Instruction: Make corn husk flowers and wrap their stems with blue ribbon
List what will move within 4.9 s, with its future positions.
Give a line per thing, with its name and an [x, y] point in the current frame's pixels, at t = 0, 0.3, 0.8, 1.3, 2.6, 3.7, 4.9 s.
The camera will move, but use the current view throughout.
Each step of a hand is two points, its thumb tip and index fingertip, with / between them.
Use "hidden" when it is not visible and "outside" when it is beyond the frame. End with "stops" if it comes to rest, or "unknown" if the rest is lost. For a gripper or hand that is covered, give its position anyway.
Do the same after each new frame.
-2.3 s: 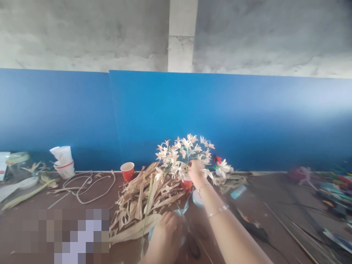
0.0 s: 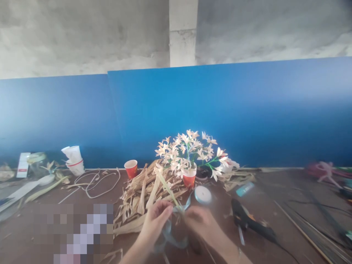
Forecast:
long greenish corn husk strip: [173, 196] [177, 200] [167, 207] [178, 214] [183, 211] [168, 215] [178, 252]
left hand: [173, 207]/[171, 210] [160, 208]/[162, 209] [174, 207]/[173, 214] [179, 213]/[180, 223] outside [174, 221]/[172, 226] [176, 215]/[171, 222]
right hand: [183, 220]/[183, 224] [192, 212]/[190, 215] [183, 222]/[183, 223] [181, 214]/[182, 226] [184, 211]/[186, 222] [179, 220]/[180, 231] [188, 205]/[191, 220]

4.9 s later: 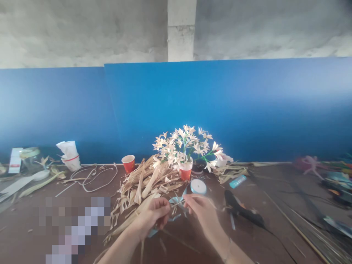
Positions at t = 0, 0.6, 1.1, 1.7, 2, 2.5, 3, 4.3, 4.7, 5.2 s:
left hand: [173, 205]/[168, 212] [170, 197]/[166, 205] [176, 204]/[172, 214] [170, 216]/[175, 218] [173, 217]/[178, 222] [171, 211]/[174, 214] [172, 211]/[175, 213] [167, 197]/[161, 213] [163, 194]/[158, 211] [176, 210]/[179, 205]
right hand: [184, 195]/[186, 210] [188, 195]/[195, 209] [177, 215]/[173, 218] [175, 205]/[182, 213] [176, 207]/[182, 218] [176, 210]/[176, 211] [175, 206]/[177, 212] [182, 202]/[179, 205] [184, 201]/[182, 205] [182, 208]/[175, 211]

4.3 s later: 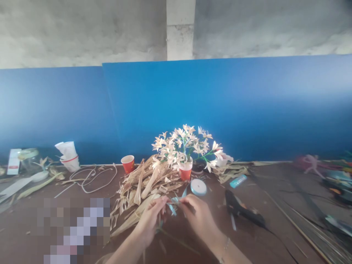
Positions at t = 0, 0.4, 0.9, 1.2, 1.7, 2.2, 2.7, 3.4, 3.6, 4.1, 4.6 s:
left hand: [167, 197]/[161, 214] [163, 195]/[158, 212] [175, 210]/[179, 205] [172, 209]/[175, 214] [170, 207]/[172, 210] [171, 200]/[171, 208] [175, 204]/[175, 205] [172, 209]/[177, 212] [173, 211]/[177, 215] [166, 203]/[169, 198] [160, 214]/[167, 199]
right hand: [182, 203]/[179, 206] [184, 201]/[182, 206] [182, 209]/[175, 212] [181, 207]/[177, 212] [184, 203]/[180, 207] [177, 215]/[175, 218] [178, 208]/[177, 214] [178, 205]/[177, 208] [181, 202]/[181, 210] [190, 196]/[195, 209] [189, 197]/[189, 206]

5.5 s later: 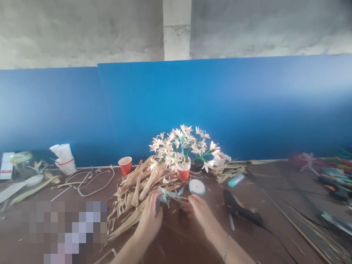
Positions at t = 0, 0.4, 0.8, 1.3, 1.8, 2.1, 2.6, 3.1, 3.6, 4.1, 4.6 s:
thin corn husk strand: [176, 197] [168, 204] [164, 199] [166, 200] [147, 188] [148, 189] [153, 190] [159, 198] [170, 210] [169, 203] [175, 205]
dark-handled scissors: [183, 210] [184, 209] [184, 207] [186, 208] [186, 201] [179, 209] [182, 204] [199, 194] [185, 199] [193, 195] [187, 200]
left hand: [160, 208]/[164, 195] [163, 197]/[171, 203] [153, 192]/[160, 200] [158, 200]/[163, 198] [146, 189]/[151, 182] [144, 190]/[149, 181] [149, 195]/[157, 186] [165, 201]/[173, 206] [173, 212]/[180, 207] [167, 205]/[171, 218] [162, 201]/[167, 204]
right hand: [190, 196]/[188, 204] [178, 208]/[177, 218] [191, 215]/[186, 212] [195, 214]/[187, 206] [185, 207]/[183, 198] [181, 221]/[181, 224] [179, 205]/[182, 211] [199, 185]/[198, 191] [190, 191]/[190, 194] [194, 189]/[195, 190] [187, 196]/[187, 200]

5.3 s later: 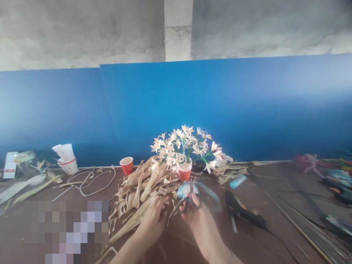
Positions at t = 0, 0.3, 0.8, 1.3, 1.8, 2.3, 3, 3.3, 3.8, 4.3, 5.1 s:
dark-handled scissors: [190, 197] [184, 203] [184, 211] [182, 212] [182, 211] [180, 215] [176, 221] [175, 221] [175, 223] [177, 221] [187, 205]
wide pale corn husk: [133, 220] [133, 220] [133, 220] [128, 214] [129, 212] [137, 211] [149, 203] [152, 204] [151, 204] [155, 205] [160, 200]
left hand: [163, 213]/[169, 199] [156, 199]/[162, 196] [143, 197]/[145, 200] [145, 204]/[150, 204] [143, 198]/[148, 196] [153, 196]/[156, 192] [157, 200]/[156, 190] [159, 202]/[158, 192] [158, 200]/[158, 204] [159, 205]/[161, 199] [175, 232]/[176, 247]
right hand: [191, 195]/[189, 197] [183, 199]/[181, 203] [193, 219]/[183, 211] [193, 224]/[182, 213] [187, 219]/[178, 212] [172, 222]/[175, 215] [169, 213]/[171, 223] [166, 226]/[169, 225] [167, 226]/[171, 230] [169, 223]/[168, 218] [182, 213]/[181, 219]

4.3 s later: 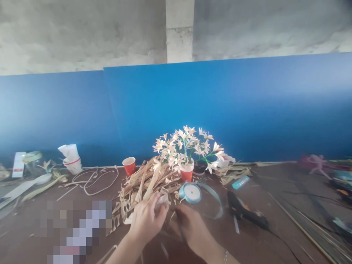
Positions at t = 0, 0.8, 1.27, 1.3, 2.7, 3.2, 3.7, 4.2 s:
dark-handled scissors: [179, 221] [189, 205] [192, 201] [192, 201] [181, 241] [181, 241] [183, 242] [185, 241]
wide pale corn husk: [158, 202] [161, 199] [161, 199] [160, 199] [140, 190] [143, 191] [145, 190] [147, 189]
left hand: [161, 205]/[162, 199] [177, 232]/[178, 246] [180, 216]/[181, 215] [180, 217]/[181, 214] [153, 191]/[152, 198] [157, 191]/[155, 202] [157, 190]/[154, 198] [158, 189]/[155, 196]
right hand: [171, 223]/[170, 218] [184, 213]/[182, 219] [184, 209]/[183, 214] [184, 208]/[184, 213] [160, 234]/[169, 240] [162, 243]/[167, 238] [166, 244]/[172, 238] [171, 232]/[177, 238]

